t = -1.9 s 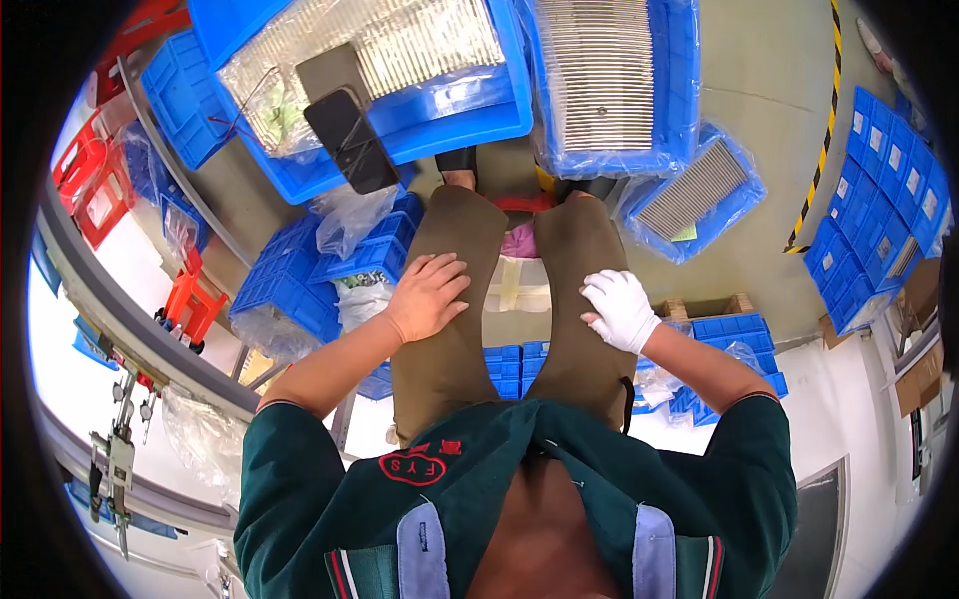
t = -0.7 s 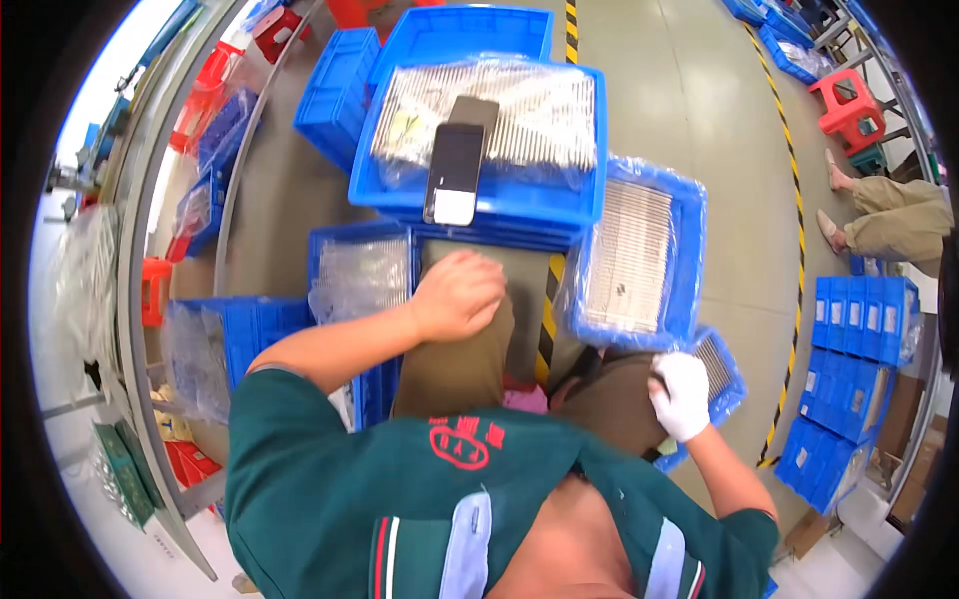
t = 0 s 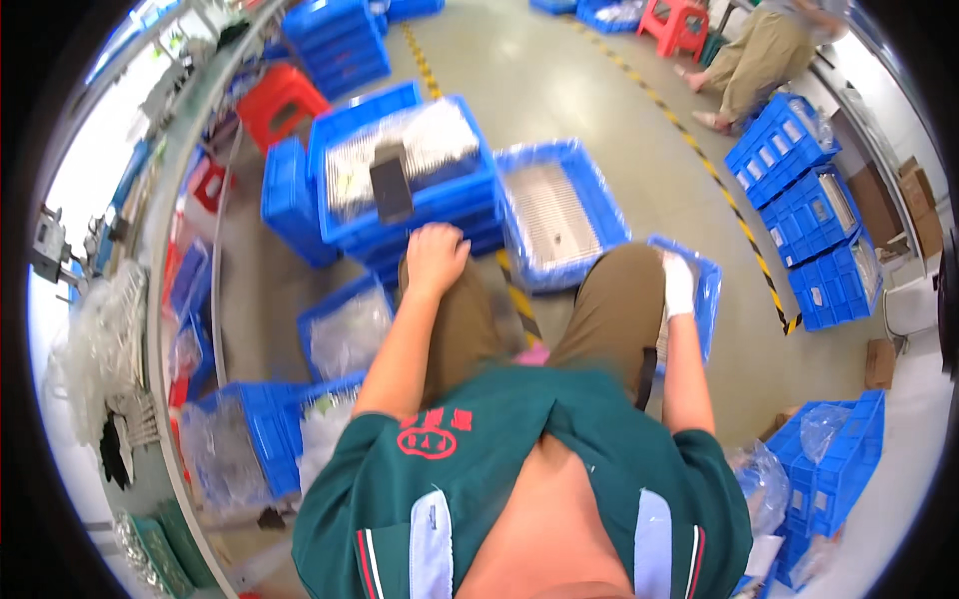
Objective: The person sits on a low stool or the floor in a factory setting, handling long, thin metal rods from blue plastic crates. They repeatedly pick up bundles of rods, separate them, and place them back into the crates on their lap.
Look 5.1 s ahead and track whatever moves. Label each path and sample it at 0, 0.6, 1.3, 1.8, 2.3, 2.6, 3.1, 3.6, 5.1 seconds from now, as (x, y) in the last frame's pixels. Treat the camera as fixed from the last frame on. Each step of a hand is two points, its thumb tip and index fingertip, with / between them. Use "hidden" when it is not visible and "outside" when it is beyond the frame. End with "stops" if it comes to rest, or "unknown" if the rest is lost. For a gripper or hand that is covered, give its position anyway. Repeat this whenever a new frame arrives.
left hand: (467, 245)/(458, 239) (487, 265)/(479, 257) (493, 243)/(482, 238) (485, 242)/(476, 239) (480, 240)/(474, 236) (481, 243)/(475, 238) (492, 237)/(486, 233) (554, 243)/(552, 236) (586, 244)/(586, 244)
right hand: (665, 258)/(663, 256) (596, 354)/(598, 360) (607, 355)/(609, 361) (601, 377)/(601, 383) (609, 380)/(610, 387) (622, 375)/(620, 379) (629, 369)/(629, 373) (629, 334)/(628, 335) unknown

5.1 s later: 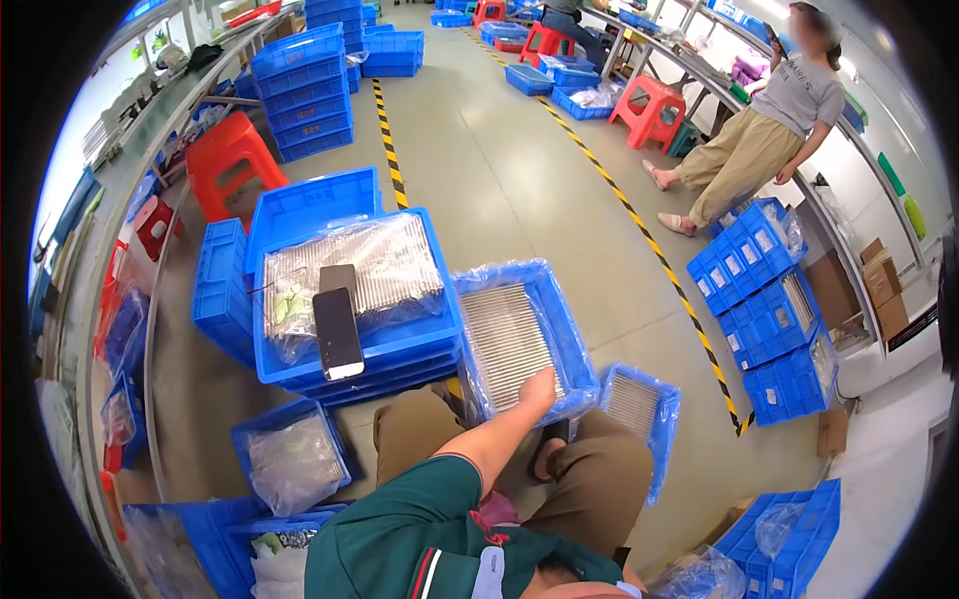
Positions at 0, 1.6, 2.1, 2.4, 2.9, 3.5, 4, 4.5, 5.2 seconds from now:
bundle of thin metal rods: hidden hidden hidden hidden (611, 457) (596, 460) (599, 458) (603, 418) (609, 298)
left hand: (549, 382)/(548, 380) (520, 483)/(517, 484) (495, 484)/(493, 487) (491, 485)/(490, 487) (494, 485)/(494, 482) (486, 492)/(482, 493) (500, 484)/(497, 484) (528, 451)/(527, 449) (511, 279)/(516, 279)

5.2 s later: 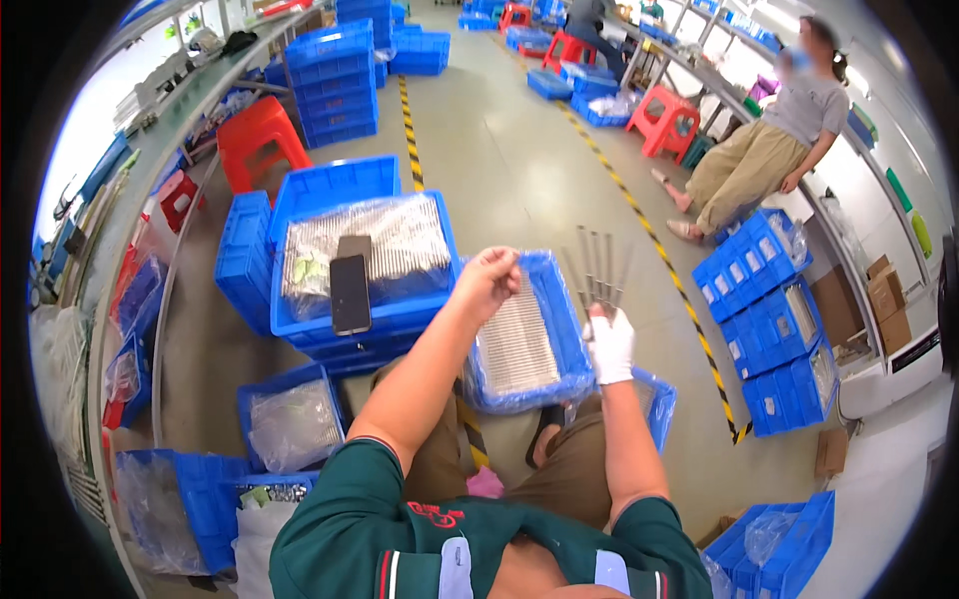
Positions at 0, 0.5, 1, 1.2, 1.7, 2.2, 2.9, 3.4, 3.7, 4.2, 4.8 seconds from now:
bundle of thin metal rods: (599, 277) (546, 295) (550, 290) (551, 289) (554, 288) (550, 284) (581, 304) (611, 305) (654, 310) (555, 285) (532, 300)
left hand: (510, 252)/(515, 254) (494, 263)/(505, 266) (524, 282)/(532, 286) (534, 291)/(536, 293) (543, 306)/(543, 306) (555, 320)/(554, 323) (565, 348)/(560, 363) (568, 346)/(566, 363) (546, 325)/(543, 342) (557, 340)/(555, 355) (498, 256)/(511, 267)
right hand: (595, 306)/(592, 317) (554, 324)/(558, 329) (559, 317)/(565, 324) (560, 318)/(565, 324) (562, 319)/(564, 324) (560, 315)/(564, 318) (571, 302)/(563, 307) (605, 289)/(602, 299) (650, 292)/(645, 302) (547, 303)/(551, 308) (545, 324)/(546, 323)

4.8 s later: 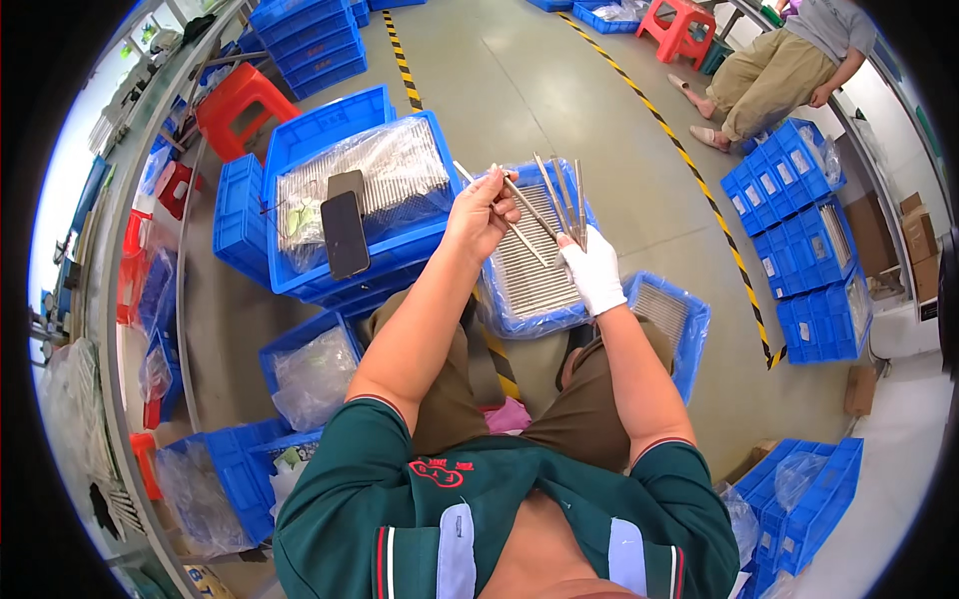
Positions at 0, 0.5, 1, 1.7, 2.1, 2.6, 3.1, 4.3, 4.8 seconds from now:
bundle of thin metal rods: (542, 213) (556, 213) (562, 221) (647, 221) (559, 243) (564, 233) (531, 214) (555, 232) (584, 255)
left hand: (497, 167)/(513, 178) (557, 207)/(563, 216) (562, 217)/(566, 233) (579, 266)/(578, 287) (568, 254)/(576, 271) (572, 257)/(578, 275) (505, 179)/(516, 194) (559, 220)/(571, 224) (580, 268)/(579, 283)
right hand: (561, 239)/(563, 238) (566, 227)/(567, 225) (566, 228)/(563, 234) (651, 190)/(643, 201) (559, 222)/(557, 233) (562, 218)/(560, 228) (577, 232)/(572, 243) (564, 228)/(557, 227) (610, 193)/(607, 205)

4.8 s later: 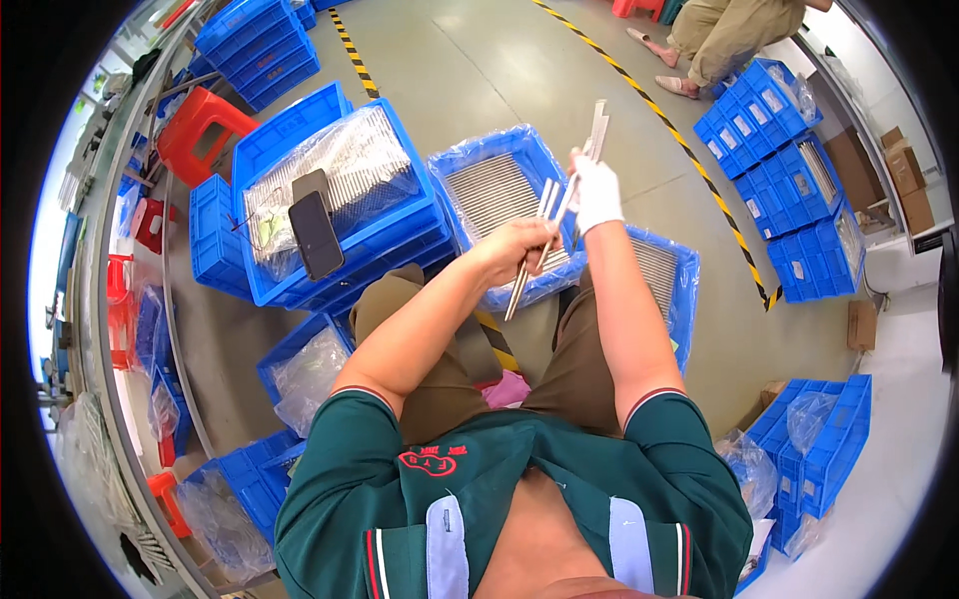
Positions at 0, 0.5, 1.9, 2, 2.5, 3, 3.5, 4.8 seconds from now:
bundle of thin metal rods: (557, 217) (526, 220) (512, 204) (503, 204) (488, 185) (509, 194) (527, 229) (511, 211)
left hand: (554, 230)/(556, 246) (528, 206)/(542, 220) (506, 171)/(516, 180) (495, 167)/(503, 174) (497, 166)/(504, 174) (524, 188)/(527, 200) (550, 218)/(549, 234) (514, 189)/(524, 204)
right hand: (576, 150)/(575, 163) (533, 180)/(533, 195) (531, 192)/(519, 196) (530, 204)/(518, 209) (531, 206)/(532, 212) (527, 192)/(526, 202) (543, 170)/(546, 185) (535, 180)/(533, 189)

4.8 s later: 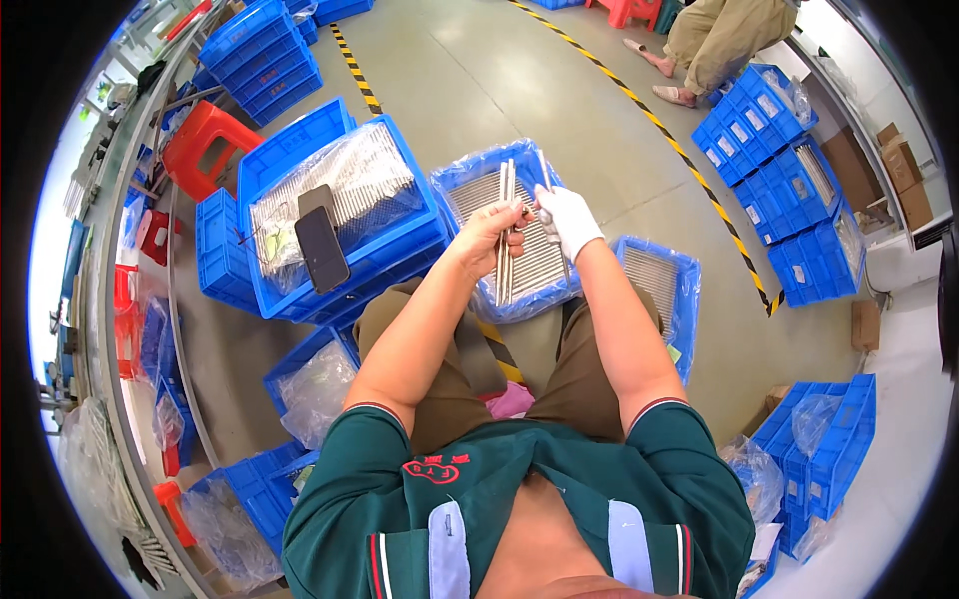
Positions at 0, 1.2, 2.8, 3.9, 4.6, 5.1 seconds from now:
bundle of thin metal rods: (514, 225) (495, 211) (509, 210) (520, 231) (577, 141) (525, 199)
left hand: (517, 203)/(526, 217) (502, 179)/(514, 187) (527, 198)/(532, 214) (523, 208)/(534, 225) (458, 137)/(474, 145) (534, 228)/(531, 235)
right hand: (537, 194)/(535, 202) (530, 221)/(523, 202) (546, 187)/(535, 191) (532, 196)/(522, 209) (570, 179)/(578, 192) (547, 210)/(557, 206)

